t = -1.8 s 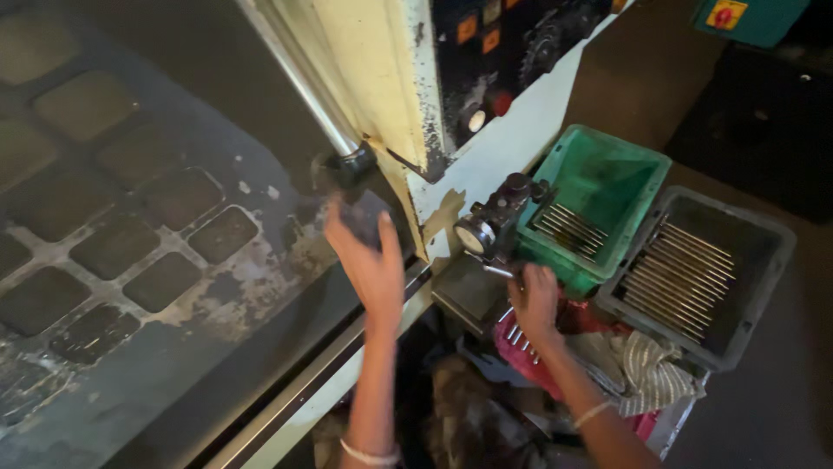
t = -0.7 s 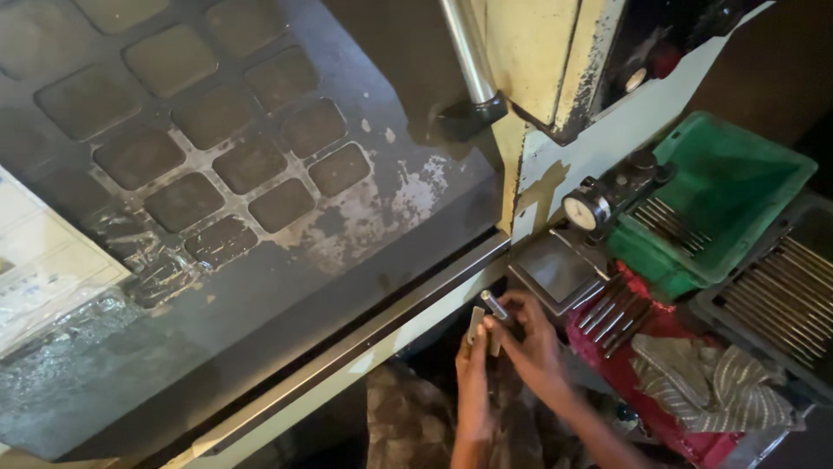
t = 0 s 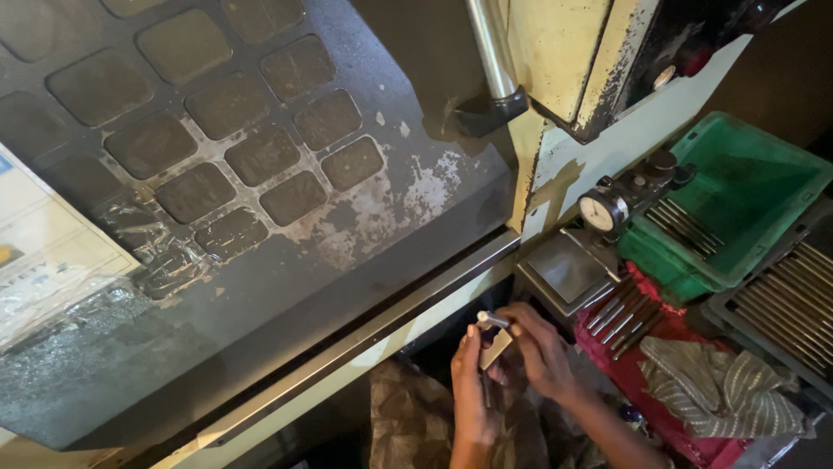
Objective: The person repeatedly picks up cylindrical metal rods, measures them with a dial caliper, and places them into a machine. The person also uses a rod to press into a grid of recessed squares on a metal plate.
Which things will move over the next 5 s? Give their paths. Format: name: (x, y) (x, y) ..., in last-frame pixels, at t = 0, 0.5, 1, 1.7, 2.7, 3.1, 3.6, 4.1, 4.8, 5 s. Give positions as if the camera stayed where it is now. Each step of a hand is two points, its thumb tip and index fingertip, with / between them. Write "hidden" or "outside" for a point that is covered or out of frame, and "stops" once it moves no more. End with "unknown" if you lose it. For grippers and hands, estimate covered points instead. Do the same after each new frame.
machined steel rod: (500, 322) (499, 335) (505, 342) (488, 342) (499, 374) (504, 380) (463, 388) (504, 337) (499, 313) (497, 324)
flat steel snap gauge: (495, 345) (491, 349) (495, 351) (489, 358) (490, 368) (494, 374) (470, 390) (487, 370) (488, 400) (486, 400)
flat steel snap gauge: (487, 390) (488, 393) (490, 396) (483, 402) (474, 409) (477, 410) (447, 352) (446, 352) (491, 344) (490, 344)
left hand: (469, 329)/(485, 343) (468, 331)/(481, 346) (468, 327)/(483, 346) (466, 334)/(479, 347) (472, 343)/(490, 353) (474, 347)/(486, 348) (429, 339)/(448, 352) (424, 346)/(430, 343) (465, 334)/(487, 351) (460, 334)/(487, 350)
right hand: (518, 329)/(502, 314) (512, 346)/(499, 333) (493, 377)/(501, 335) (484, 375)/(484, 338) (499, 396)/(499, 370) (495, 404)/(498, 394) (466, 412)/(471, 375) (496, 353)/(499, 344) (531, 309)/(513, 313) (528, 323)/(504, 320)

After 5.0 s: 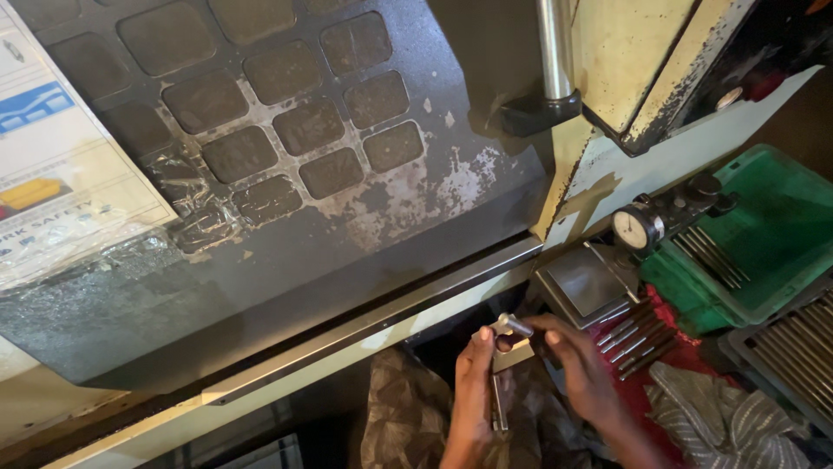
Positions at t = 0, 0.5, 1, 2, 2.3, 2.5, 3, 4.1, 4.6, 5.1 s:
machined steel rod: (519, 327) (524, 330) (524, 330) (516, 341) (520, 349) (522, 352) (525, 371) (540, 396) (565, 392) (534, 333)
flat steel snap gauge: (500, 403) (496, 401) (493, 401) (488, 399) (481, 399) (480, 397) (480, 405) (498, 428) (498, 413) (505, 418)
flat steel snap gauge: (510, 347) (511, 347) (507, 347) (505, 349) (509, 354) (511, 355) (515, 366) (528, 379) (518, 370) (521, 380)
left hand: (481, 332)/(506, 352) (483, 329)/(508, 355) (481, 330)/(506, 355) (483, 330)/(500, 354) (489, 329)/(501, 361) (494, 327)/(503, 355) (505, 334)/(517, 357) (510, 353)/(519, 377) (495, 341)/(505, 364) (494, 343)/(514, 363)
right hand: (553, 331)/(526, 324) (544, 336)/(531, 320) (544, 339)/(530, 327) (539, 355)/(532, 345) (545, 366)/(537, 364) (545, 373)/(533, 372) (548, 384)/(543, 380) (534, 417)/(535, 407) (541, 405)/(549, 398) (516, 357)/(522, 335)

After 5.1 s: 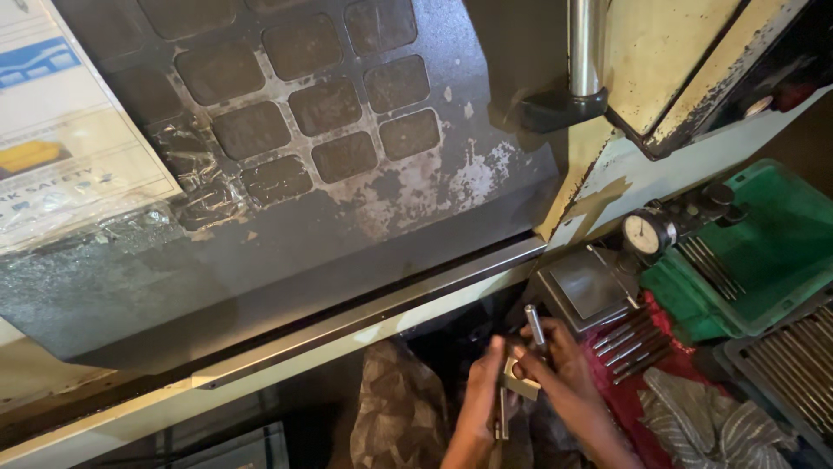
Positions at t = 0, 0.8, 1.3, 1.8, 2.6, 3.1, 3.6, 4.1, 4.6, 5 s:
machined steel rod: (536, 331) (503, 335) (617, 254) (647, 265) hidden hidden hidden hidden hidden hidden
flat steel snap gauge: (502, 414) (499, 368) (610, 271) hidden hidden hidden hidden hidden hidden hidden
flat steel snap gauge: (521, 378) (499, 352) (609, 267) hidden hidden hidden hidden hidden hidden hidden
plain steel rod blank: hidden hidden hidden hidden hidden (630, 351) (631, 346) (582, 354) (557, 352) (552, 315)
left hand: (496, 339)/(514, 359) (472, 314)/(481, 298) (508, 321)/(514, 304) (525, 324)/(533, 317) (527, 325)/(535, 322) (531, 329)/(540, 325) (536, 332)/(546, 328) (606, 370)/(604, 335) (566, 360)/(569, 347) (502, 345)/(495, 314)
right hand: (518, 354)/(524, 333) (499, 362)/(508, 332) (619, 278)/(625, 275) (640, 271)/(658, 276) (694, 286)/(699, 283) (615, 343)/(657, 329) (633, 334)/(661, 324) (594, 337)/(574, 328) (597, 343)/(572, 339) (584, 313)/(552, 312)

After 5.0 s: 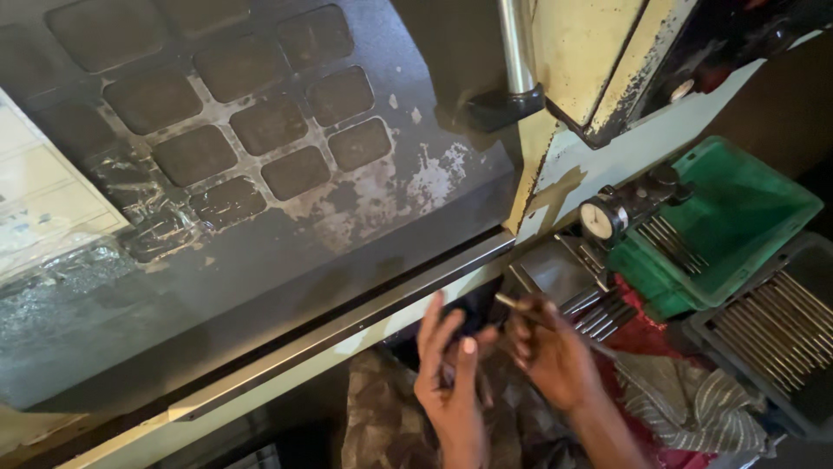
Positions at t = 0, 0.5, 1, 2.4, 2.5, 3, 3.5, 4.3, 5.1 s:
plain steel rod blank: (523, 309) (454, 272) (431, 322) (346, 120) (346, 122) (346, 123) (347, 124) stops
left hand: (473, 343)/(464, 314) (496, 365)/(504, 385) (420, 357)/(449, 363) (295, 120)/(259, 69) stops
right hand: (552, 303)/(523, 306) (470, 257)/(445, 266) (413, 304)/(401, 308) (333, 114)/(330, 93) (333, 118)/(331, 94) (334, 120)/(331, 95) (333, 117)/(331, 97) (336, 118)/(335, 104) (340, 120)/(338, 104)

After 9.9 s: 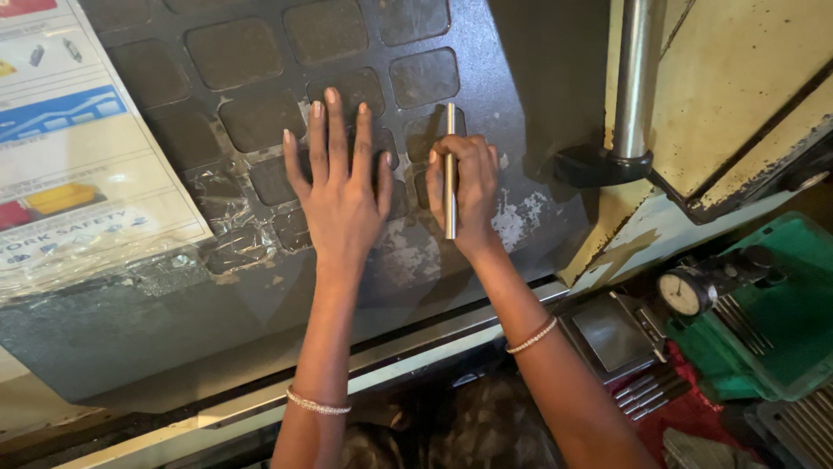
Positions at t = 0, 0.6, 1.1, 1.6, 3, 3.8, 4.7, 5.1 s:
left hand: (384, 155)/(362, 108) (382, 154)/(360, 109) (382, 154)/(361, 109) (381, 153)/(361, 109) (369, 158)/(360, 108) (391, 155)/(361, 108) (360, 168)/(361, 105) (356, 166)/(362, 106)

